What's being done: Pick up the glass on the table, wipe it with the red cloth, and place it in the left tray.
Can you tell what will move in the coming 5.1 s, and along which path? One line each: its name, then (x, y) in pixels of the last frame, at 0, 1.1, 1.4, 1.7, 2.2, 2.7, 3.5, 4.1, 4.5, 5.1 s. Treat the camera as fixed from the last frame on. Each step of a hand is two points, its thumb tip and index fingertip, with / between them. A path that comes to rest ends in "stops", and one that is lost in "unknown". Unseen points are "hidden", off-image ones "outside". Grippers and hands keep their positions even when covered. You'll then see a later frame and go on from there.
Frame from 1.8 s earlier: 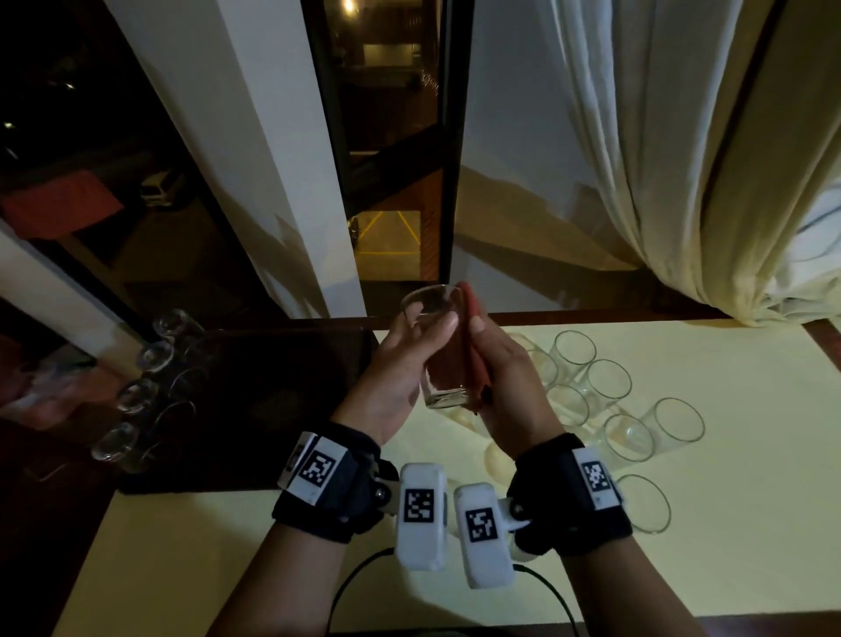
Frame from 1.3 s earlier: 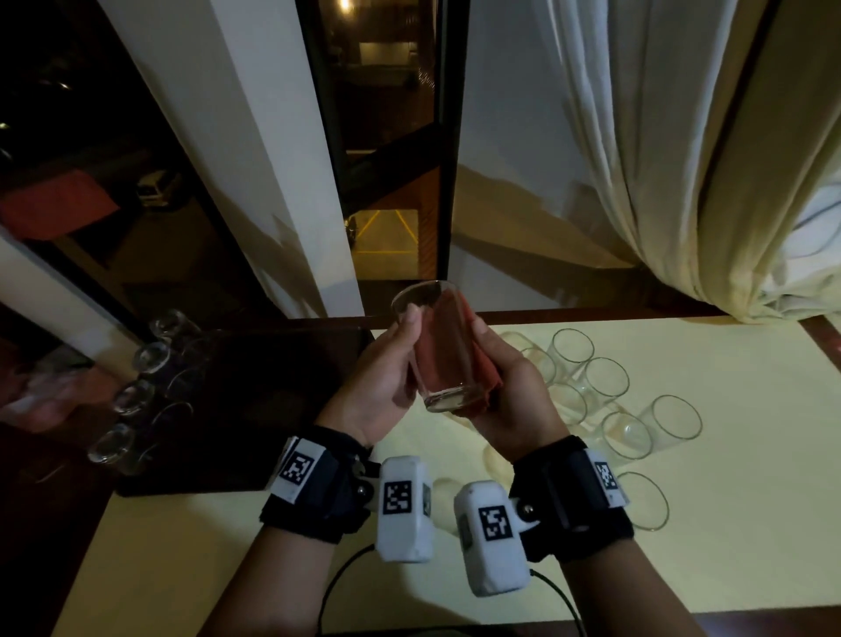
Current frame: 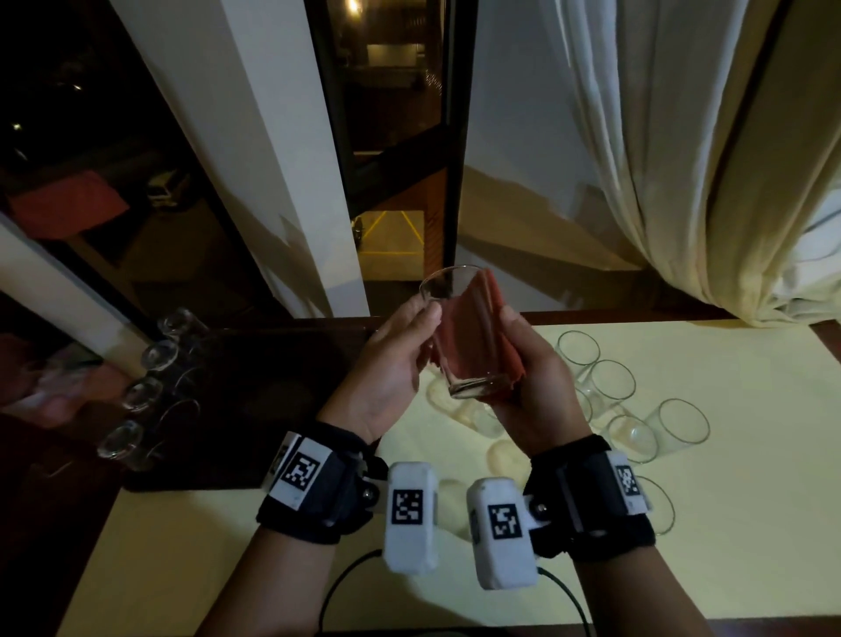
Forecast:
clear drinking glass: (465, 332) (466, 338) (472, 343) (487, 327) (485, 348) (483, 349) (497, 373) (498, 371) (497, 368) (491, 369)
red cloth: (491, 336) (497, 335) (493, 327) (516, 326) (523, 374) (538, 353) (524, 343) (519, 339) (517, 346) (517, 352)
left hand: (438, 300)/(456, 302) (463, 294)/(475, 296) (470, 298)/(469, 290) (463, 287)/(459, 285) (496, 324)/(496, 315) (484, 380)/(446, 323) (507, 398)/(490, 333) (505, 403)/(489, 339) (502, 405)/(490, 340) (500, 407)/(485, 337)
right hand: (500, 306)/(468, 292) (500, 304)/(468, 288) (503, 299)/(480, 272) (525, 298)/(493, 270) (529, 328)/(471, 332) (549, 330)/(523, 297) (554, 324)/(510, 316) (547, 327)/(507, 324) (551, 336)/(512, 323) (548, 330)/(505, 315)

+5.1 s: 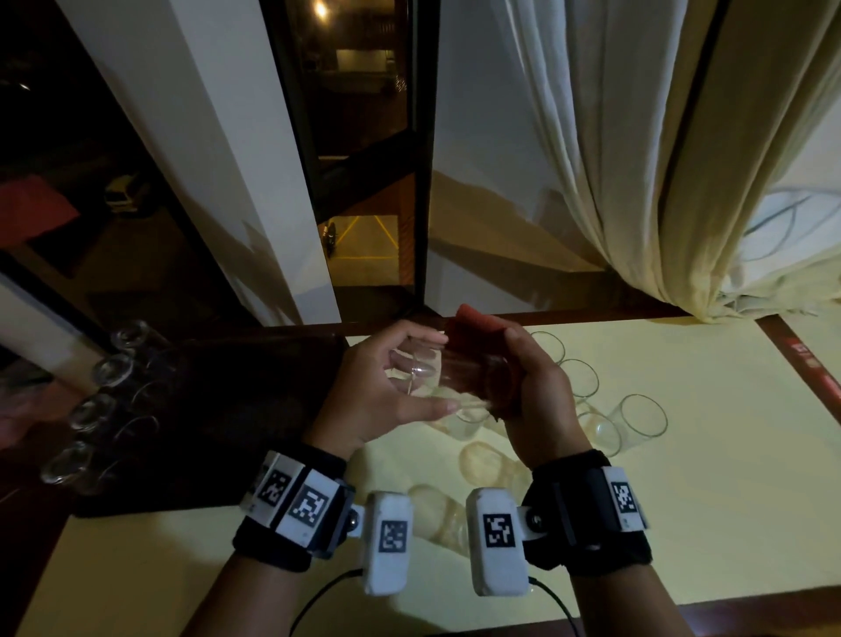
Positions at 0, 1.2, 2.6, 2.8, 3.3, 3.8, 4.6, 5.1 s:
clear drinking glass: (453, 373) (453, 372) (430, 373) (434, 383) (411, 361) (392, 353) (374, 349) (398, 359)
red cloth: (481, 355) (484, 343) (464, 367) (462, 367) (461, 374) (465, 335) (417, 345) (409, 359)
left hand: (463, 411)/(447, 341) (478, 408)/(456, 340) (429, 396)/(413, 342) (434, 390)/(432, 340) (426, 377)/(412, 335) (413, 352)/(387, 315) (368, 344)/(368, 319) (398, 362)/(395, 325)
right hand: (510, 333)/(468, 319) (457, 351)/(463, 329) (451, 382)/(446, 345) (443, 393)/(441, 345) (438, 380)/(446, 352) (487, 316)/(453, 308) (438, 347)/(447, 335) (404, 392)/(408, 349)

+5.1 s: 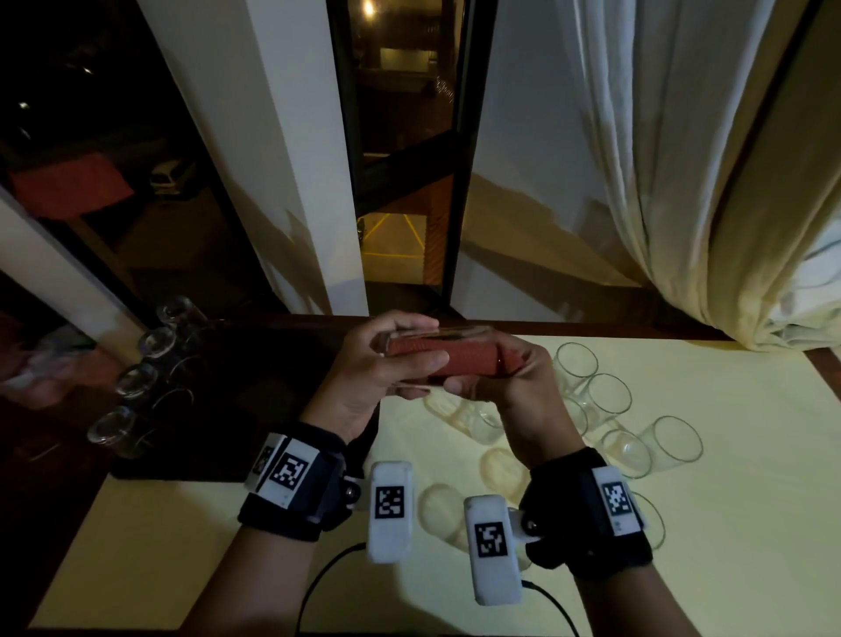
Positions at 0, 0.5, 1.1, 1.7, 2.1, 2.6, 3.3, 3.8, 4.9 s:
clear drinking glass: (440, 356) (455, 358) (463, 357) (442, 350) (454, 356) (453, 358) (449, 356) (448, 357) (439, 353)
red cloth: (449, 357) (463, 358) (477, 359) (467, 363) (468, 362) (469, 368) (456, 360) stops
left hand: (442, 359)/(438, 322) (468, 398)/(461, 326) (479, 402)/(459, 325) (447, 371)/(436, 339) (460, 400)/(437, 329) (457, 393)/(443, 337) (451, 393)/(441, 320) (459, 404)/(437, 328) (449, 385)/(431, 336)
right hand: (442, 389)/(449, 346) (473, 377)/(470, 346) (480, 387)/(485, 347) (470, 401)/(475, 359) (469, 388)/(474, 351) (475, 402)/(473, 355) (461, 361)/(464, 346) (468, 383)/(466, 349) (460, 397)/(464, 354)

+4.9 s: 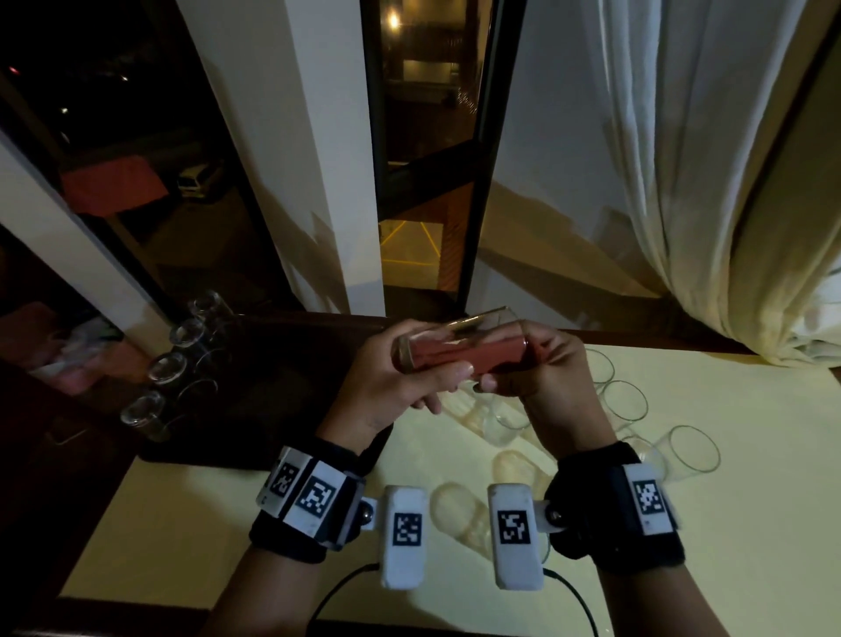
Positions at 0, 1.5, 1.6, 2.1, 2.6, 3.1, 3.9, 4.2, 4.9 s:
clear drinking glass: (460, 347) (465, 348) (465, 339) (456, 339) (422, 353) (376, 365) (242, 369) (234, 333) (240, 297)
red cloth: (481, 356) (475, 358) (483, 358) (481, 361) (456, 368) (428, 375) (406, 368) (388, 366) (395, 360)
left hand: (470, 376)/(453, 330) (470, 404)/(457, 327) (470, 380)/(455, 333) (463, 370)/(452, 342) (457, 397)/(442, 337) (423, 406)/(416, 346) (283, 397)/(286, 362) (281, 364)/(273, 327) (279, 328)/(251, 300)
right hand: (478, 390)/(484, 349) (482, 383)/(478, 347) (485, 391)/(487, 350) (485, 391)/(488, 355) (459, 397)/(461, 362) (422, 391)/(429, 364) (410, 363)/(419, 356) (394, 360)/(403, 354) (406, 355)/(408, 352)

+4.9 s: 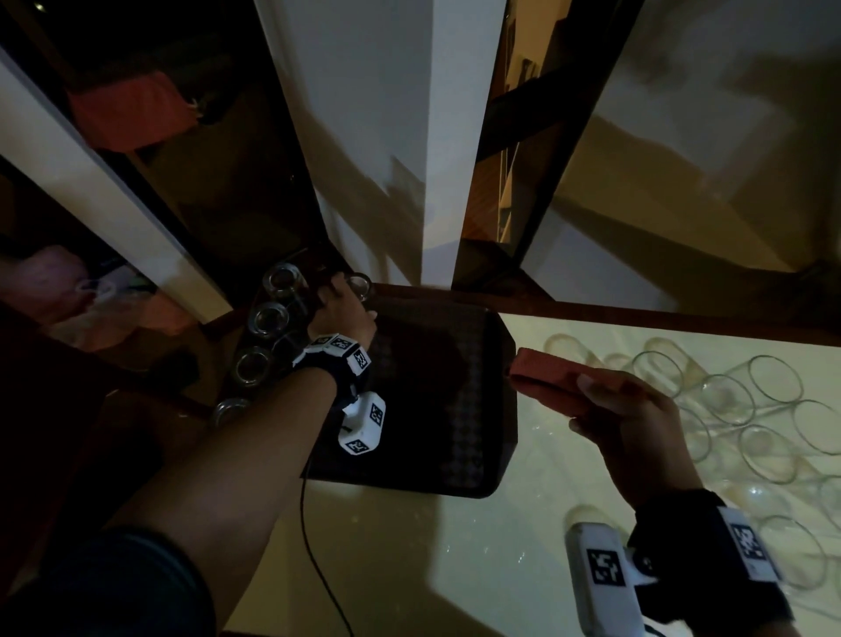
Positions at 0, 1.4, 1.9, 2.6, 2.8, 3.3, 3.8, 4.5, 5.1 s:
clear drinking glass: (355, 292) hidden (439, 330) stops
red cloth: (562, 384) outside outside outside outside outside outside outside outside
clear drinking glass: hidden (698, 596) (718, 544) outside outside outside outside outside outside
left hand: (372, 314)/(336, 276) outside/(696, 542) (739, 580)/(728, 510) outside outside outside outside outside outside
right hand: (581, 379)/(579, 373) outside outside outside outside outside outside outside outside

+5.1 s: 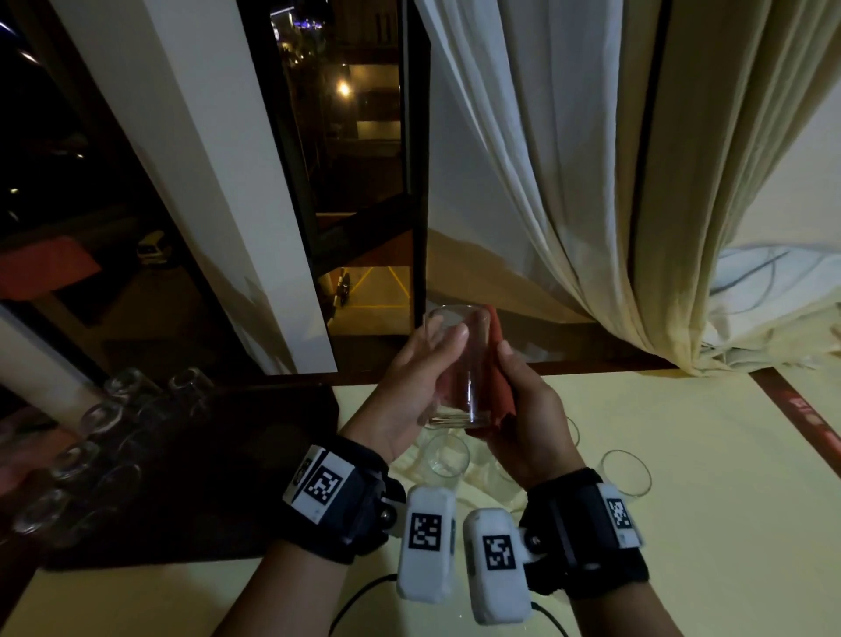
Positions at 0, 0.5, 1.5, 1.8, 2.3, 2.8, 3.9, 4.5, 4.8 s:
left hand: (474, 329)/(460, 322) (477, 321)/(445, 308) (474, 325)/(437, 300) (456, 324)/(422, 291) (469, 329)/(429, 301) (463, 334)/(435, 310) (440, 333)/(413, 302) (460, 338)/(456, 329) (460, 331)/(427, 316)
right hand: (496, 341)/(455, 336) (495, 341)/(461, 323) (493, 337)/(457, 319) (485, 333)/(472, 298) (482, 341)/(471, 309) (486, 338)/(462, 315) (478, 348)/(457, 325) (481, 346)/(448, 331) (475, 351)/(467, 317)

